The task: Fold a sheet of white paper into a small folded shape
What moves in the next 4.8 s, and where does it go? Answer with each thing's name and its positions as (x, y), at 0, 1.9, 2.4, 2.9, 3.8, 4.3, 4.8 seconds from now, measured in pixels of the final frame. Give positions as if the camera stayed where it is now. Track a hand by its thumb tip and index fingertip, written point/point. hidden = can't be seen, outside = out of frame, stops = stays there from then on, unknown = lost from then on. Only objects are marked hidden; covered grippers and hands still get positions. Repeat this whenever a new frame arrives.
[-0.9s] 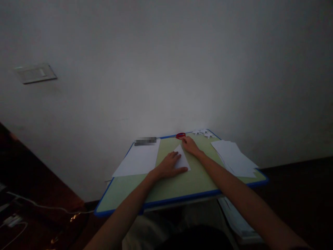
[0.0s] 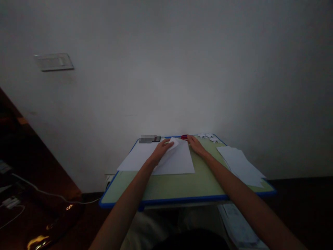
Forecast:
creased white paper sheet: (176, 158) (176, 144) (175, 147) (176, 146) (180, 181) (178, 191) (180, 197)
right hand: (183, 139)/(183, 137) (184, 137)/(183, 136) (185, 135)/(184, 133) (187, 132)/(187, 132) (186, 176)/(187, 171) (183, 176)/(183, 166) (183, 179)/(186, 162)

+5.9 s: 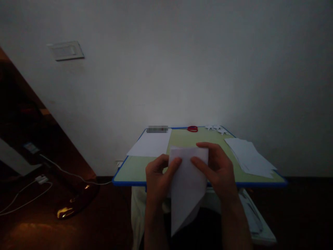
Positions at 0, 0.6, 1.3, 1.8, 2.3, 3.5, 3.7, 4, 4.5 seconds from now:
creased white paper sheet: (188, 184) (186, 180) (187, 182) (173, 176) (187, 162) (174, 173) (174, 171) (187, 150) (184, 150)
left hand: (180, 159)/(177, 165) (181, 161)/(181, 171) (182, 166)/(179, 178) (158, 151)/(157, 166) (166, 154)/(166, 153) unknown
right hand: (192, 158)/(197, 146) (197, 162)/(203, 157) (196, 185)/(204, 185) (182, 182)/(192, 138) (195, 147)/(194, 137) (195, 159)/(179, 141) (189, 157)/(184, 138) (198, 155)/(181, 145) (200, 148)/(180, 142)

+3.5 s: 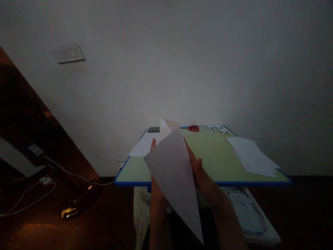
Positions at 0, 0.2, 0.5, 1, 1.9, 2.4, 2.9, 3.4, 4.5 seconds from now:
creased white paper sheet: (176, 174) (176, 171) (189, 150) (186, 150) (186, 163) (185, 177) (190, 181) (191, 181) (191, 191)
right hand: (197, 159)/(180, 141) (190, 157)/(185, 138) (200, 155)/(183, 145) (201, 148)/(182, 142) (204, 145)/(205, 165) (193, 158)/(189, 151) (193, 161)/(196, 146) (192, 161)/(196, 146) (200, 154)/(203, 167)

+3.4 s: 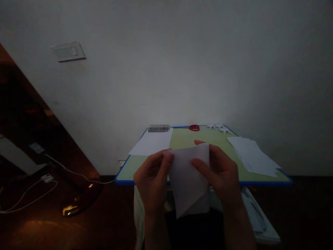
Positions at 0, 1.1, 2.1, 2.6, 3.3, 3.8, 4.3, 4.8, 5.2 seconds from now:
creased white paper sheet: (190, 180) (190, 190) (191, 194) (190, 190) (192, 192) (192, 196) (193, 193) (190, 189) (194, 169)
left hand: (171, 154)/(169, 152) (175, 158)/(174, 156) (176, 155)/(176, 156) (174, 155)/(174, 155) (174, 154)/(175, 155) (169, 154)/(168, 154) (170, 153)/(169, 153) (168, 152)/(166, 153) (180, 159)/(175, 149)
right hand: (191, 161)/(195, 145) (200, 153)/(202, 166) (207, 149)/(199, 155) (204, 151)/(200, 156) (206, 147)/(207, 152) (195, 156)/(201, 166) (202, 150)/(199, 156) (195, 160)/(195, 163) (204, 148)/(203, 154)

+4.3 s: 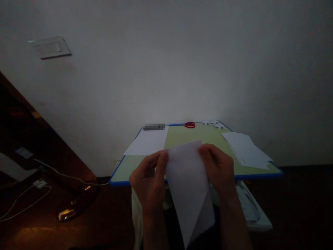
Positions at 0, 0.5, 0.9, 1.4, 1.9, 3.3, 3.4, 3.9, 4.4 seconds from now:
creased white paper sheet: (190, 191) (187, 187) (191, 167) (193, 159) (191, 157) (186, 182) (194, 163) (189, 158) (182, 173)
left hand: (166, 152)/(165, 152) (163, 151)/(162, 152) (176, 158)/(171, 147) (176, 156)/(174, 146) (175, 155)/(172, 146) (165, 154)/(170, 156) (167, 157)/(176, 161) (174, 156)/(171, 151) (162, 153)/(164, 157)
right hand: (197, 148)/(195, 153) (192, 157)/(192, 160) (200, 146)/(199, 151) (205, 141)/(204, 151) (197, 144)/(195, 151) (207, 156)/(201, 159) (207, 154)/(204, 155) (200, 155)/(204, 160) (191, 161)/(193, 157)

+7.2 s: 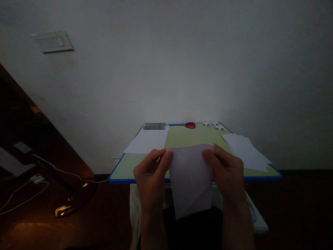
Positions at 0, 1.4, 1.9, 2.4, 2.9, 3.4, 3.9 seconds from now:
creased white paper sheet: (191, 180) (198, 164) (201, 183) (205, 178) (194, 187) (196, 198) (191, 184)
left hand: (170, 152)/(169, 154) (180, 153)/(182, 156) (178, 152)/(179, 156) (168, 160)/(171, 158) (187, 171)/(192, 175) (175, 172)/(181, 177) (186, 172)/(188, 178)
right hand: (202, 151)/(204, 165) (216, 143)/(212, 145) (219, 142)/(214, 147) (205, 158)/(207, 164) (194, 172)/(196, 178) (194, 177)/(194, 183) (193, 172)/(194, 178)

